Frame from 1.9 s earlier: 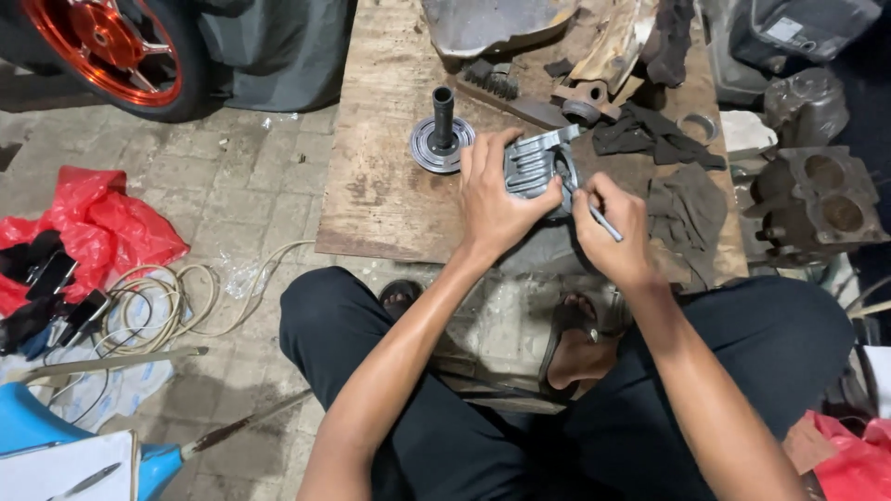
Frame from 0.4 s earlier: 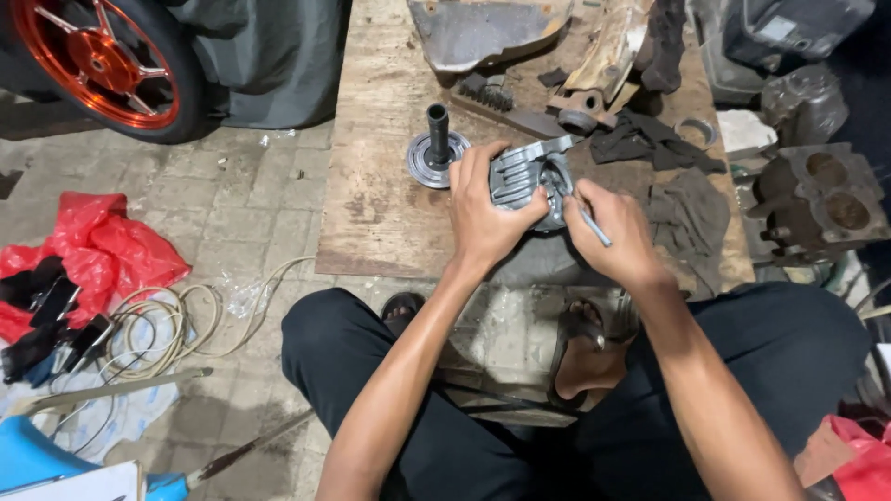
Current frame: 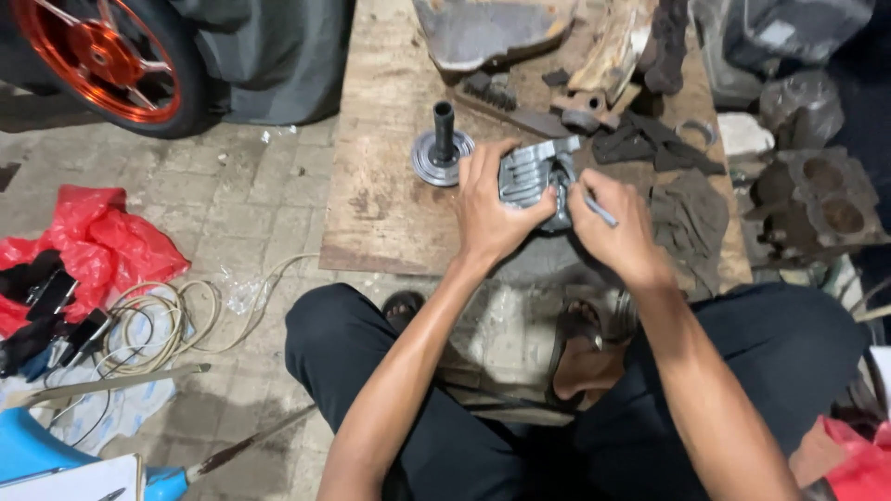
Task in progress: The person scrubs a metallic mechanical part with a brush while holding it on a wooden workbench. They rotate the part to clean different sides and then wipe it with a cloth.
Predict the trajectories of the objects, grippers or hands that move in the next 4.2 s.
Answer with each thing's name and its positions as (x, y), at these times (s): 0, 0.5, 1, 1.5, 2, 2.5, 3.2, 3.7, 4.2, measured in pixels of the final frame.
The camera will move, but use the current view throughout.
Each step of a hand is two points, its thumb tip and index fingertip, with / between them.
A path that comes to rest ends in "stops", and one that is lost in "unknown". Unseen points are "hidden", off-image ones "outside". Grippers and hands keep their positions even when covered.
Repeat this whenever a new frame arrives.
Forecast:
small wire brush with thin gray handle: (592, 205) (627, 218) (585, 205) (583, 195) (644, 157) (711, 116) (759, 104) (773, 139) (657, 209)
left hand: (552, 193)/(520, 142) (536, 190)/(511, 144) (536, 187)/(507, 140) (531, 186)/(502, 142) (532, 190)/(508, 140) (516, 194)/(505, 145) (532, 187)/(518, 142) (536, 195)/(522, 145) (534, 195)/(523, 144)
right hand: (575, 188)/(587, 210) (608, 204)/(599, 220) (569, 191)/(588, 216) (566, 189)/(589, 210) (615, 152)/(611, 158) (694, 104)/(689, 102) (779, 83)/(768, 90) (774, 125)/(756, 130) (623, 200)/(624, 183)

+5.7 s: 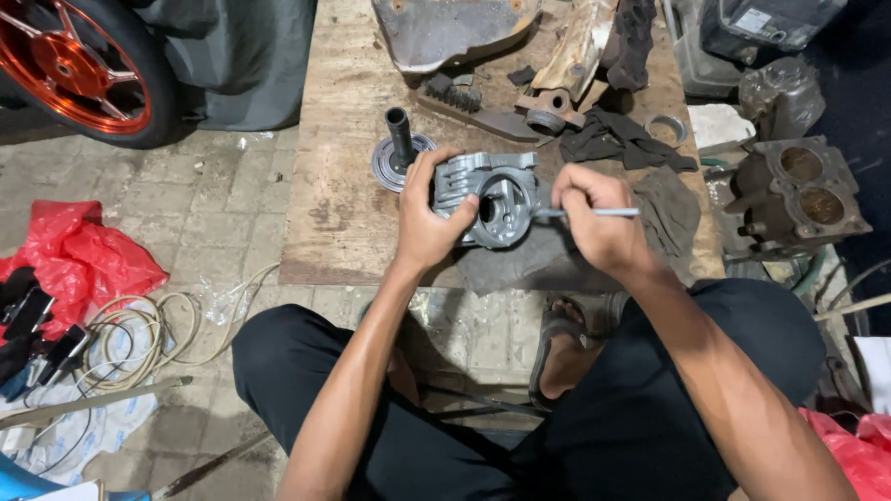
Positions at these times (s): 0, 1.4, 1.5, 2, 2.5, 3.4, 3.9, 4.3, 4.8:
silver finned cylinder head: (487, 198) (492, 216) (494, 214) (491, 211) (494, 213) (432, 216) (440, 209) (483, 187) (498, 197)
small wire brush with thin gray handle: (586, 213) (568, 244) (571, 244) (577, 242) (577, 243) (517, 266) (512, 280) (561, 260) (557, 257)
left hand: (477, 201)/(460, 154) (479, 239)/(465, 178) (480, 237)/(465, 177) (459, 237)/(454, 179) (467, 236)/(467, 184) (367, 217)/(409, 180) (365, 205)/(403, 181) (415, 196)/(446, 147) (450, 197)/(471, 173)
right hand: (569, 194)/(549, 209) (560, 200)/(542, 192) (560, 203)/(547, 192) (563, 196)/(540, 175) (559, 201)/(537, 179) (480, 245)/(455, 194) (483, 245)/(487, 180) (538, 216)/(542, 145) (531, 217)/(529, 153)

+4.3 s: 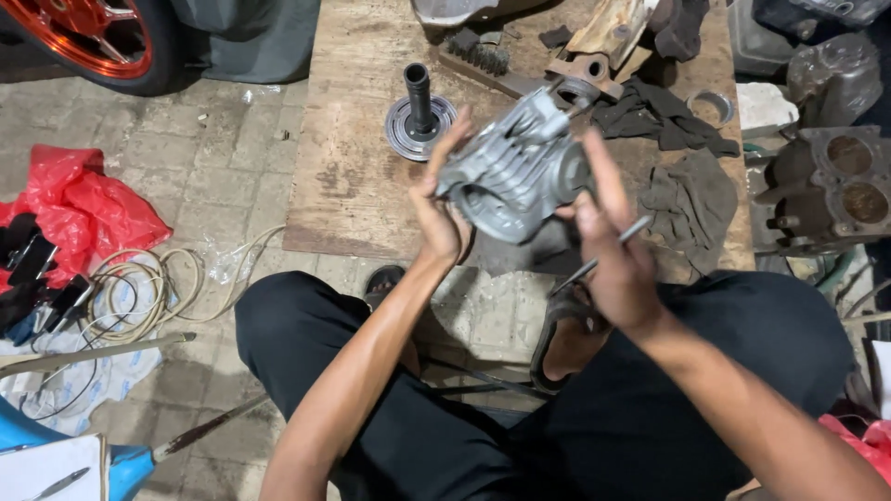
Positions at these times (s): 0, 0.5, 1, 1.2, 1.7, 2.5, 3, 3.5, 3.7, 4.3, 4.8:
silver finned cylinder head: (515, 167) (528, 178) (537, 168) (527, 173) (508, 171) stops
small wire brush with thin gray handle: (600, 256) (595, 252) (600, 213) (593, 208) (631, 217) (551, 255) (563, 233) (578, 239) (551, 243) (566, 236) (564, 238)
left hand: (437, 173)/(475, 118) (473, 175)/(496, 149) (477, 180)/(480, 142) (467, 178)/(473, 136) (497, 201)/(454, 121) (519, 220)/(455, 118) (505, 205)/(454, 117) (512, 208)/(454, 121) (512, 202)/(454, 120) (520, 209)/(456, 118) (521, 215)/(458, 122)
right hand: (581, 205)/(589, 123) (569, 205)/(572, 132) (587, 164)/(567, 107) (593, 152)/(548, 113) (663, 178)/(583, 180) (545, 230)/(545, 251) (563, 213)/(549, 246) (570, 210)/(563, 247) (544, 214)/(542, 242) (576, 205)/(558, 235) (562, 224)/(538, 231)

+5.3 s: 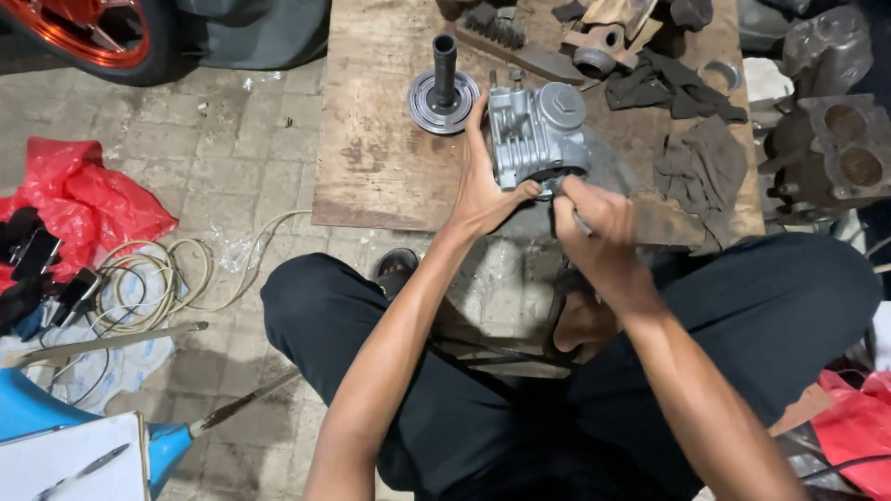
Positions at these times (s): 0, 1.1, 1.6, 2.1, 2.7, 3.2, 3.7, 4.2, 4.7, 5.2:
silver finned cylinder head: (537, 136) (539, 126) (553, 142) (556, 150) (553, 174) (567, 166) (547, 161) (543, 161) (552, 155) (553, 155)
small wire brush with thin gray handle: (575, 217) hidden (626, 107) (639, 131) hidden hidden (602, 148) (626, 136) (657, 122) (626, 131)
left hand: (544, 192)/(484, 94) (527, 161)/(498, 77) (525, 227)/(491, 81) (508, 158)/(507, 88) (495, 103)/(515, 98) (538, 126)/(530, 84) (529, 119)/(512, 98) (508, 107)/(511, 114) (493, 102)/(505, 118) (496, 120)/(497, 85)
right hand: (570, 201)/(565, 204) (597, 122)/(584, 95) (653, 147)/(631, 85) (646, 149)/(635, 87) (609, 148)/(588, 128) (630, 144)/(603, 128) (617, 143)/(594, 127) (607, 147)/(595, 133) (683, 130)/(661, 98) (608, 131)/(610, 94)

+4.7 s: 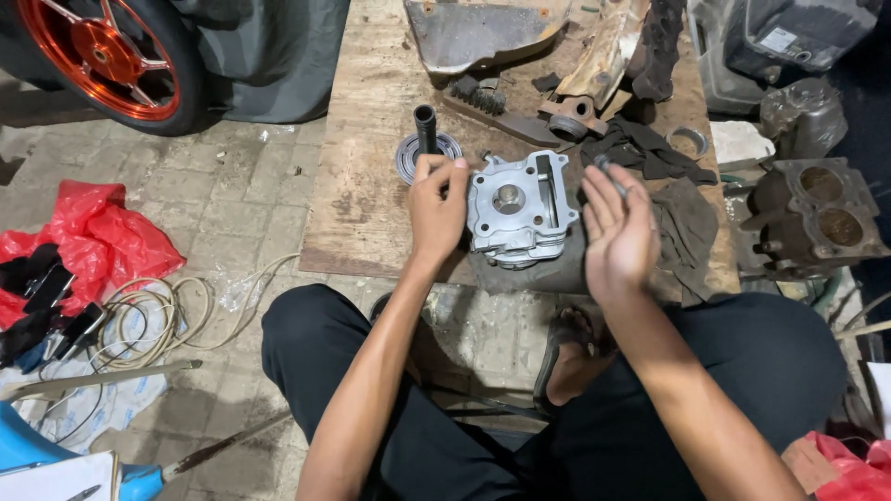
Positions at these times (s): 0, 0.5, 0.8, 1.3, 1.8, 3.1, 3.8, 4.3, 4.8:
silver finned cylinder head: (519, 209) (520, 209) (522, 208) (543, 222) (528, 205) (533, 202) (527, 196) (533, 192) (535, 186)
small wire brush with thin gray handle: (614, 181) (584, 190) (580, 151) (618, 154) (605, 151) (584, 149) hidden hidden hidden
left hand: (464, 162)/(476, 176) (466, 178)/(470, 147) (459, 168)/(456, 135) (505, 174)/(505, 178) (502, 136)/(504, 158) (509, 177)/(475, 190) (495, 166)/(474, 174) (489, 174)/(497, 136) (532, 197)/(505, 135)
right hand: (636, 189)/(617, 160) (567, 189)/(568, 157) (586, 173)/(564, 155) (650, 156)/(620, 137) (632, 153)/(609, 122) (587, 168)/(577, 141) (582, 174)/(567, 150) (584, 168)/(565, 149) (598, 154)/(572, 137)

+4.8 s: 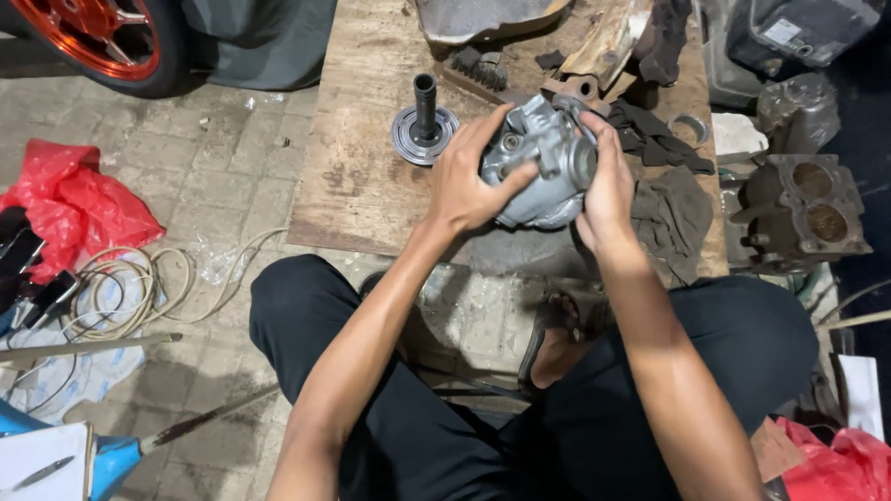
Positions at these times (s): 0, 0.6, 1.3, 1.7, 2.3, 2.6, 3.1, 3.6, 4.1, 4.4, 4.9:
silver finned cylinder head: (540, 163) (533, 169) (526, 172) (545, 191) (561, 188) (574, 192) (580, 200) stops
small wire brush with thin gray handle: hidden (597, 152) (646, 187) (667, 215) (672, 181) (709, 174) (671, 243) (674, 253) (669, 262) (652, 279) (665, 261)
left hand: (537, 173)/(512, 107) (508, 122)/(498, 118) (537, 185)/(496, 119) (554, 220)/(528, 140) (574, 227)/(547, 141) (592, 230)/(573, 143) (584, 247)/(579, 151) (591, 242)/(581, 153) stops
right hand: (606, 132)/(580, 114) (615, 150)/(590, 131) (667, 151)/(631, 169) (630, 194)/(626, 194) (633, 169)/(617, 191) (688, 147)/(655, 145) (655, 216)/(637, 239) (657, 220)/(640, 252) (658, 222)/(641, 254) (628, 241)/(631, 271) (652, 223)/(641, 249)

